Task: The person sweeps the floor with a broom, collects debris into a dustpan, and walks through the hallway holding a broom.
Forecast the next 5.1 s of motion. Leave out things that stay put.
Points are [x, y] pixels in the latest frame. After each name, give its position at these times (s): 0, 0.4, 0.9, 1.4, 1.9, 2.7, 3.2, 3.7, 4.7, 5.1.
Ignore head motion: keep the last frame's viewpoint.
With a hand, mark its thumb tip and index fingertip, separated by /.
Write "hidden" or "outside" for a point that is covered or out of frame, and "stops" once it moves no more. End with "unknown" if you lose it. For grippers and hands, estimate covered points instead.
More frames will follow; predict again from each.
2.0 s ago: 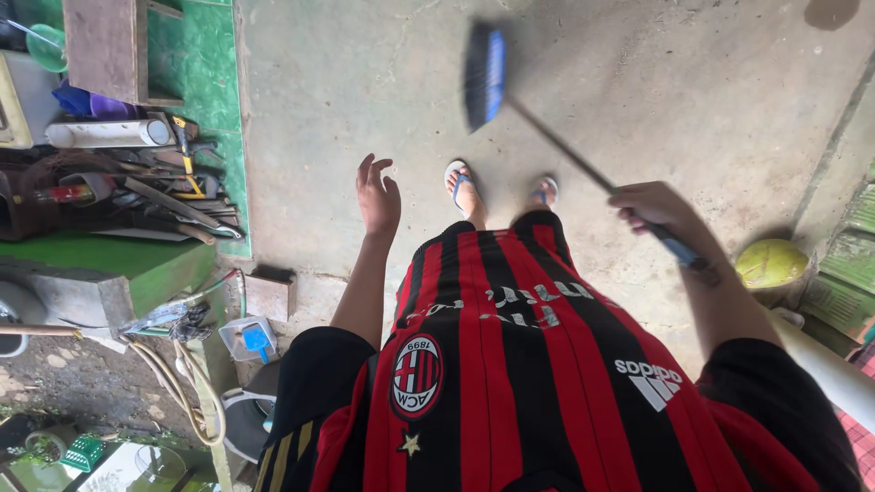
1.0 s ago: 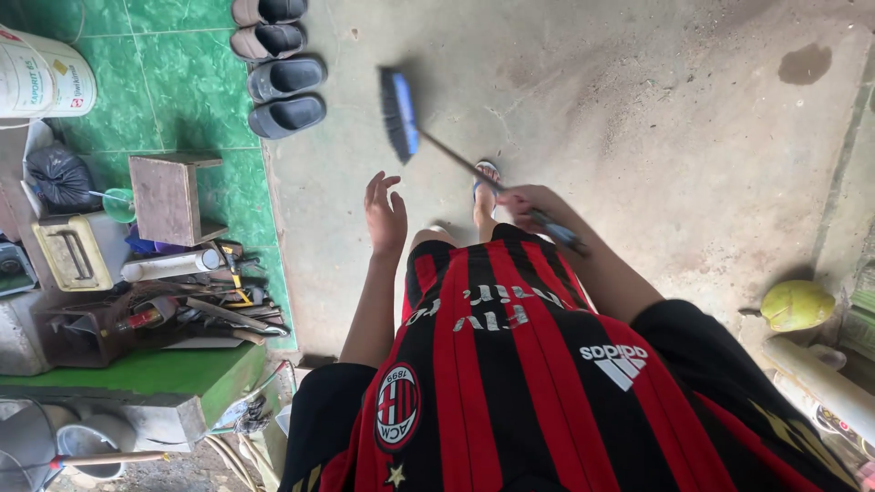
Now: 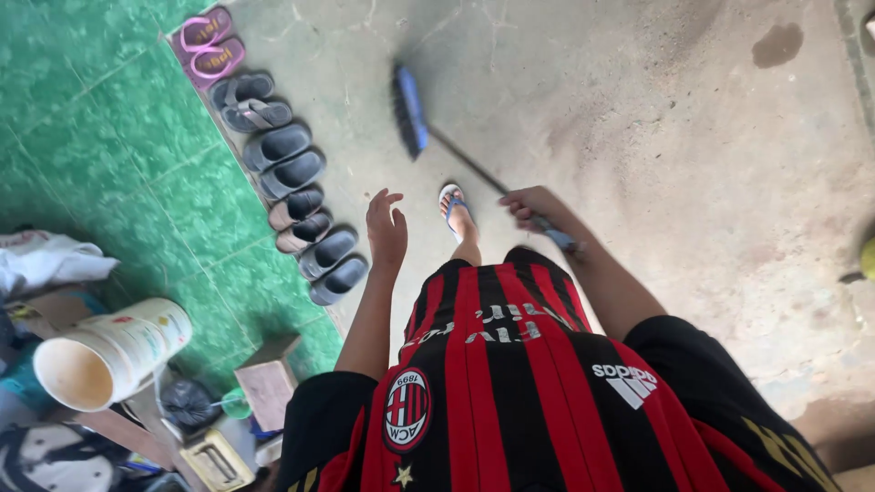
blue-headed broom with dark handle: [468, 161] [626, 119] outside outside outside outside outside outside [729, 131] [615, 134]
left hand: [393, 211]/[397, 197] [392, 138]/[401, 123] outside outside outside outside outside outside outside outside
right hand: [502, 199]/[509, 202] [640, 180]/[632, 180] outside [745, 68]/[729, 66] outside outside outside outside [688, 99]/[681, 93] [579, 83]/[575, 97]

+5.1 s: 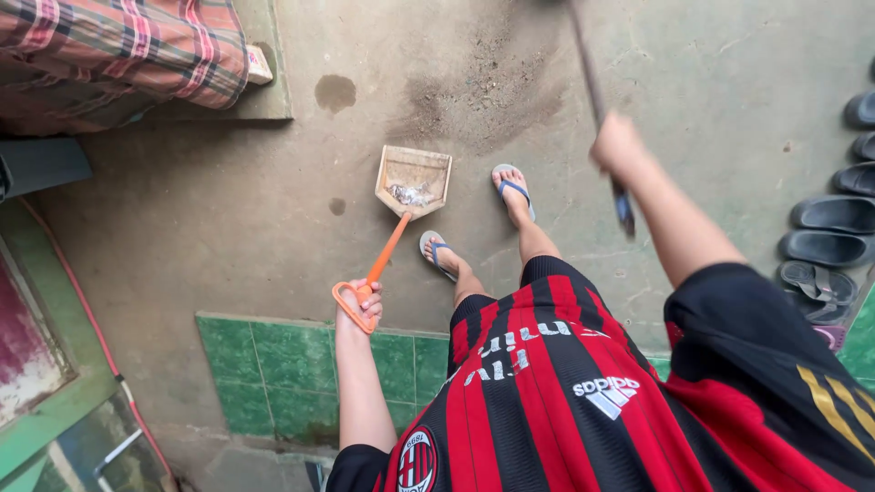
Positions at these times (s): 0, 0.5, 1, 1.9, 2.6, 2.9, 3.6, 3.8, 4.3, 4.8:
blue-headed broom with dark handle: [591, 75] [556, 222] [473, 242] [457, 257] [556, 140] [483, 202] [373, 292] [374, 272] [365, 281] [415, 285]
beige dustpan with long orange handle: [407, 215] [363, 259] [345, 290] [353, 276] [379, 251] [371, 257] [342, 333] stops
left hand: [363, 278]/[369, 283] [342, 290]/[345, 299] [338, 300]/[341, 307] [342, 285]/[345, 293] [356, 273]/[361, 281] [352, 259]/[362, 262] [312, 305]/[307, 296] [317, 311]/[314, 297] [410, 241]/[400, 227] unknown
right hand: [602, 149]/[610, 137] [577, 318]/[584, 298] [473, 312]/[478, 308] [493, 339]/[494, 338] [578, 206]/[582, 204] [554, 269]/[557, 261] [386, 285]/[386, 294] [382, 250]/[376, 262] [367, 410]/[358, 384] [471, 240]/[457, 252]

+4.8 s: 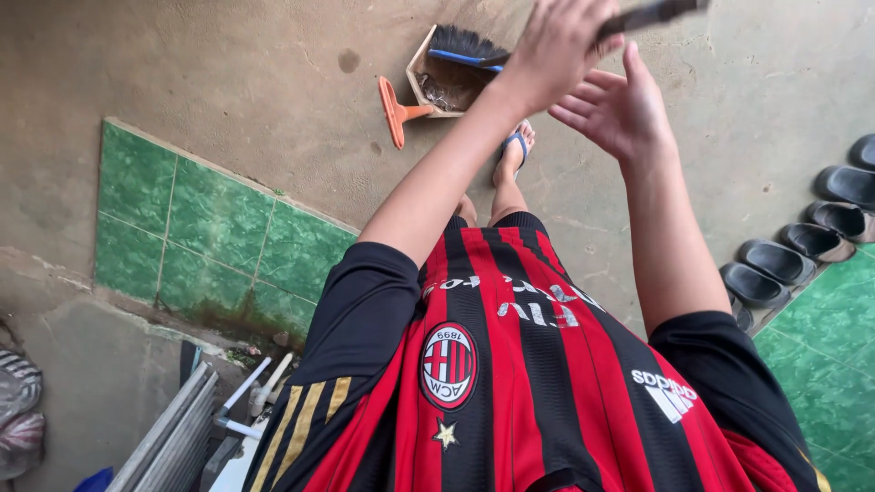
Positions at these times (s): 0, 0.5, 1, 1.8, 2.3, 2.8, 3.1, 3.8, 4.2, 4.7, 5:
blue-headed broom with dark handle: [517, 96] [553, 130] [628, 68] [546, 145] [508, 137] [566, 140] [532, 169] [497, 177] [461, 285] [406, 201] [373, 304]
beige dustpan with long orange handle: [431, 105] [431, 105] [431, 95] [402, 120] [380, 147] [363, 166] [363, 180] [363, 242] [348, 248] [299, 256] [281, 258]
right hand: [622, 56]/[585, 75] [587, 161]/[588, 172] [642, 125]/[648, 133] [617, 228]/[610, 192] [555, 207]/[550, 184] [604, 230]/[606, 202] [553, 241]/[558, 230] [528, 240]/[527, 220] [517, 345]/[504, 313] [435, 262]/[440, 250] [417, 371]/[412, 339]

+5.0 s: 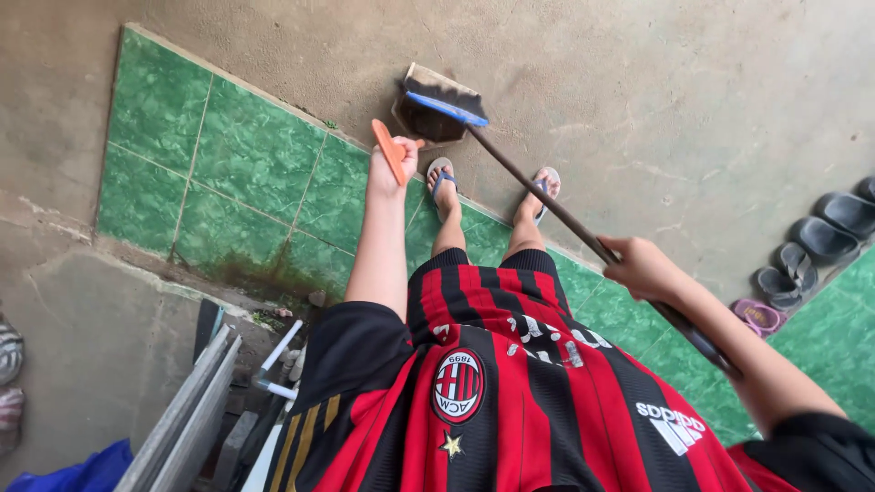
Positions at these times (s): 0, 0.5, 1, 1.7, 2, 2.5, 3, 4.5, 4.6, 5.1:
blue-headed broom with dark handle: [541, 194] [606, 175] [514, 190] [488, 211] [555, 173] outside outside outside outside outside
beige dustpan with long orange handle: [420, 139] [363, 121] [369, 133] [376, 155] [377, 136] outside outside outside outside outside
left hand: [391, 131]/[409, 132] [342, 134]/[345, 129] [335, 144]/[336, 145] [323, 147]/[330, 151] [326, 152]/[333, 157] outside/[409, 5] outside outside outside outside
right hand: [611, 269]/[593, 235] [600, 248]/[605, 252] [573, 277]/[566, 253] [546, 284]/[539, 267] [601, 269]/[596, 241] [749, 92]/[751, 78] outside outside outside outside

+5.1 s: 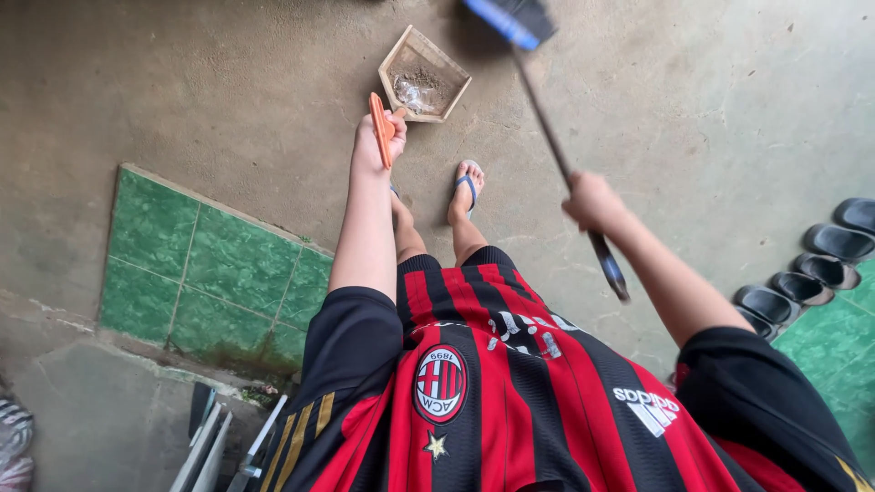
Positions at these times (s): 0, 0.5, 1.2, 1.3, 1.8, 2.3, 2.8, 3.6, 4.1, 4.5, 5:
blue-headed broom with dark handle: [545, 126] [582, 179] [516, 143] [496, 125] [378, 105] [312, 36] outside outside outside outside hidden
beige dustpan with long orange handle: [405, 108] [396, 111] [321, 79] [311, 68] [298, 36] [272, 1] outside outside stops
left hand: [383, 113]/[386, 107] [353, 120]/[354, 121] [243, 83]/[241, 82] [228, 63]/[226, 62] outside outside outside outside [74, 37]/[35, 33] [138, 269]/[133, 263] [104, 398]/[112, 389]
right hand: [574, 201]/[575, 190] [644, 292]/[640, 283] [532, 250]/[528, 229] [503, 213]/[493, 204] [247, 75]/[253, 89] outside outside outside outside [78, 176]/[98, 180] [9, 329]/[31, 332]

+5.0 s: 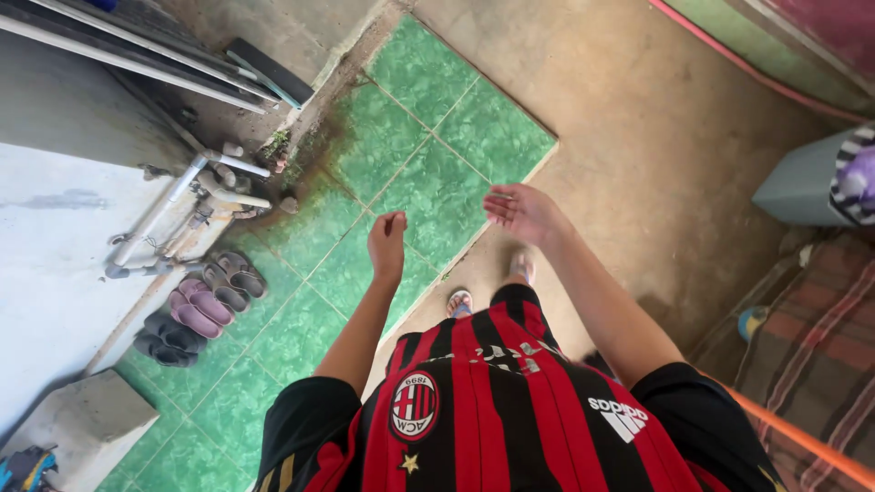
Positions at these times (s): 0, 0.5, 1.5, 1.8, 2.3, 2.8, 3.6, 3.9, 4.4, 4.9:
left hand: [400, 217]/[404, 215] outside outside outside outside outside outside outside outside outside
right hand: [507, 188]/[494, 190] outside outside outside outside outside outside outside outside outside

